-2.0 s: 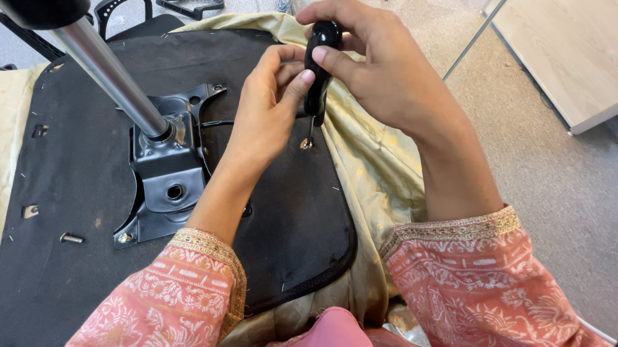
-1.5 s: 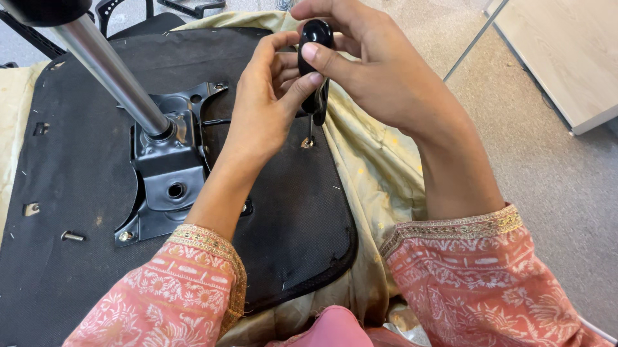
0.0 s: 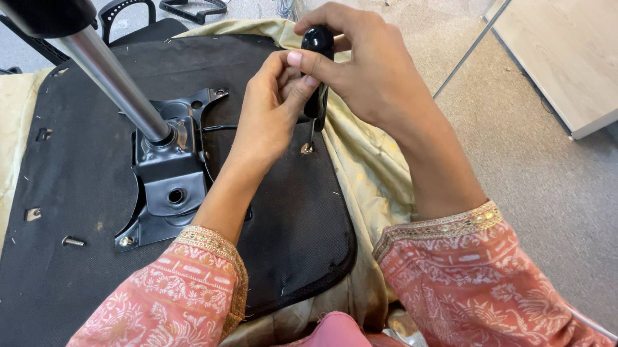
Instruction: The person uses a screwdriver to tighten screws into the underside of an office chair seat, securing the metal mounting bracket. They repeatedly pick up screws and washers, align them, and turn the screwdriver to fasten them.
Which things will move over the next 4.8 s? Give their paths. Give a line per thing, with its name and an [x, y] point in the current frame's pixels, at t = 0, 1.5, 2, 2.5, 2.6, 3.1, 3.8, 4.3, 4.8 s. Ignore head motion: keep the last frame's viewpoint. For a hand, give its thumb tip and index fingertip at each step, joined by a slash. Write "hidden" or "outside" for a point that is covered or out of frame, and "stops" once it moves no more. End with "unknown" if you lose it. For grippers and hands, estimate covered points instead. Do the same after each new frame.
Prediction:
black-handled screwdriver: [315, 89] [310, 85] [310, 84] [306, 85] [305, 86] [304, 87] [300, 87] stops
left hand: [316, 76]/[314, 62] [314, 83]/[315, 72] [329, 91]/[310, 80] [319, 86]/[321, 72] [309, 93]/[316, 81] [316, 87]/[313, 81] [307, 89]/[294, 78] [296, 91]/[299, 81] [312, 88]/[297, 79]
right hand: [292, 58]/[301, 25] [293, 55]/[311, 23] [305, 64]/[303, 25] [293, 61]/[303, 17] [288, 61]/[306, 21] [296, 69]/[287, 17] [283, 69]/[285, 27] [280, 58]/[302, 49] [291, 57]/[302, 60]

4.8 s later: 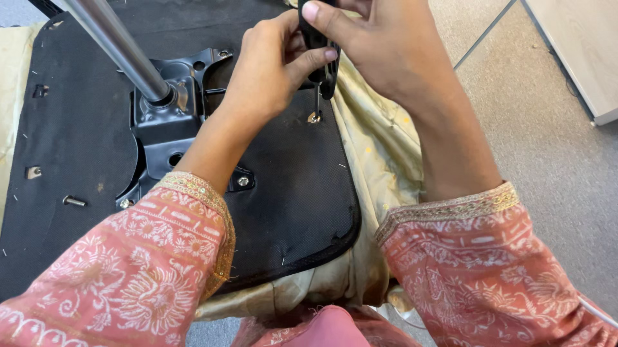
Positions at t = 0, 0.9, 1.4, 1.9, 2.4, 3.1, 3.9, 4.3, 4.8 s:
black-handled screwdriver: [318, 46] [319, 50] [321, 48] [291, 84] [274, 112] [255, 120] [324, 109] [362, 123] [346, 124]
left hand: [331, 54]/[314, 44] [320, 67]/[305, 60] [296, 88]/[284, 63] [41, 200]/[37, 197] [120, 205]/[113, 208] [141, 233]/[138, 232] [72, 263]/[30, 276] [103, 284]/[104, 297] [129, 285]/[167, 290]
right hand: [312, 13]/[323, 19] [306, 25]/[328, 11] [304, 18]/outside [272, 52]/[292, 12] [245, 80]/[255, 33] [225, 98]/[237, 51] [332, 50]/[343, 56] [361, 64]/[371, 66] [329, 56]/[335, 66]

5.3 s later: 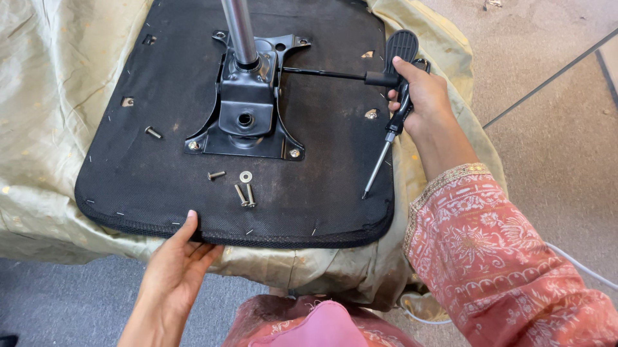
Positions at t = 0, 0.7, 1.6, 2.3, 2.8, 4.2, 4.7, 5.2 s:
black-handled screwdriver: [397, 122] [387, 136] [359, 178] [328, 165] [383, 200] [435, 150] stops
black office chair seat with metal bracket: [247, 106] [239, 84] [228, 80] [206, 76] [212, 78] [213, 83] [209, 84] [210, 79]
left hand: [190, 215]/[204, 220] [154, 163]/[158, 174] [123, 127]/[130, 131] [79, 106]/[88, 111] [66, 145]/[94, 157] [149, 220]/[126, 223] [134, 229]/[104, 224] [111, 218]/[99, 212]
right hand: [397, 59]/[398, 71] [391, 76]/[395, 87] [361, 116]/[366, 130] [306, 149]/[308, 162] [366, 132]/[365, 143] [402, 101]/[411, 114] [401, 109]/[414, 121] [396, 121]/[406, 133]

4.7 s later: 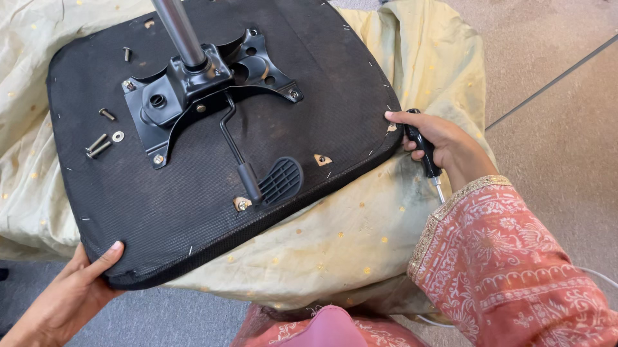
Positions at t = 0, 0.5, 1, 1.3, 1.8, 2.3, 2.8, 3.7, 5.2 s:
black-handled screwdriver: [428, 160] [428, 157] [391, 132] [376, 138] [369, 128] [368, 129] [367, 129] hidden [367, 82]
black office chair seat with metal bracket: [188, 94] [183, 91] [189, 97] [188, 91] [189, 89] [188, 91] [187, 92] hidden [198, 104]
silver screw: [99, 149] [99, 149] [99, 149] [110, 137] [98, 145] [202, 160] [295, 160] [314, 158] [319, 158]
left hand: [120, 239]/[95, 232] [96, 228]/[89, 221] [93, 159]/[61, 149] [96, 147]/[82, 146] [83, 146]/[79, 145] [199, 145]/[192, 142] [297, 162]/[292, 150] [306, 152]/[312, 149] [311, 155]/[317, 156]
right hand: [388, 115]/[401, 126] [383, 127]/[395, 138] [349, 123]/[378, 132] [340, 130]/[372, 111] [340, 130]/[372, 110] [339, 133]/[369, 116] [340, 133]/[370, 118] unknown

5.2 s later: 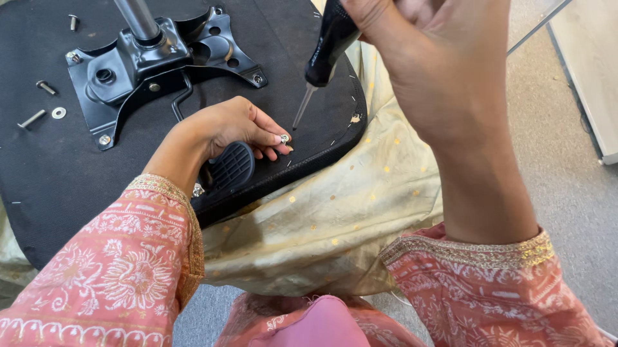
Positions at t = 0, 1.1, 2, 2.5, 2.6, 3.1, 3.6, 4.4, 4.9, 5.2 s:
black-handled screwdriver: [325, 53] [295, 60] [284, 57] [281, 53] [281, 51] [277, 55] [277, 53] [276, 54] [279, 65] [281, 72]
silver screw: [284, 140] [285, 145] [285, 150] [281, 150] [283, 152] [282, 153] [281, 152] [281, 152] stops
left hand: [279, 139]/[285, 140] [278, 141]/[282, 143] [303, 92]/[276, 81] [292, 87]/[293, 65] [300, 93]/[285, 75] [294, 73]/[282, 52] [290, 71]/[275, 46] [284, 74]/[266, 40] [282, 85]/[259, 42] [290, 101]/[279, 61]
right hand: outside [283, 40]/[300, 15] [243, 41]/[285, 1] [279, 28]/[282, 10] [273, 29]/[288, 3] [267, 29]/[270, 6] [251, 22]/[280, 12] [276, 32]/[304, 19] [255, 49]/outside [270, 67]/[274, 9]

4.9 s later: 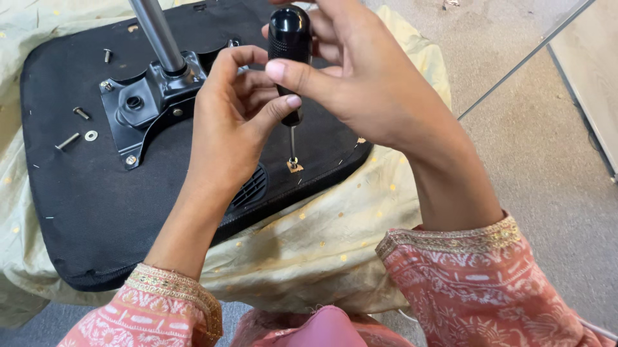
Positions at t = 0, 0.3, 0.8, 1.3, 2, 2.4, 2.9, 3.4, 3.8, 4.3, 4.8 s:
black-handled screwdriver: [291, 83] [292, 89] [294, 84] [292, 81] [292, 91] [298, 87] [298, 87] [296, 82] [306, 86] stops
left hand: [293, 101]/[273, 63] [300, 115]/[290, 80] [294, 99]/[286, 71] [291, 99]/[273, 64] [304, 120]/[292, 78] [295, 103]/[283, 76] [293, 103]/[280, 67] [293, 99]/[282, 59] [305, 109]/[301, 80] [311, 117]/[300, 75] [309, 113]/[304, 79]
right hand: [270, 70]/[273, 9] [283, 85]/[286, 36] [295, 75]/[276, 9] [290, 80]/[275, 27] [286, 92]/[280, 35] [292, 81]/[282, 18] [298, 88]/[285, 18] [289, 80]/[283, 9] [273, 88]/[300, 37] [282, 85]/[294, 39] [281, 82]/[295, 39]

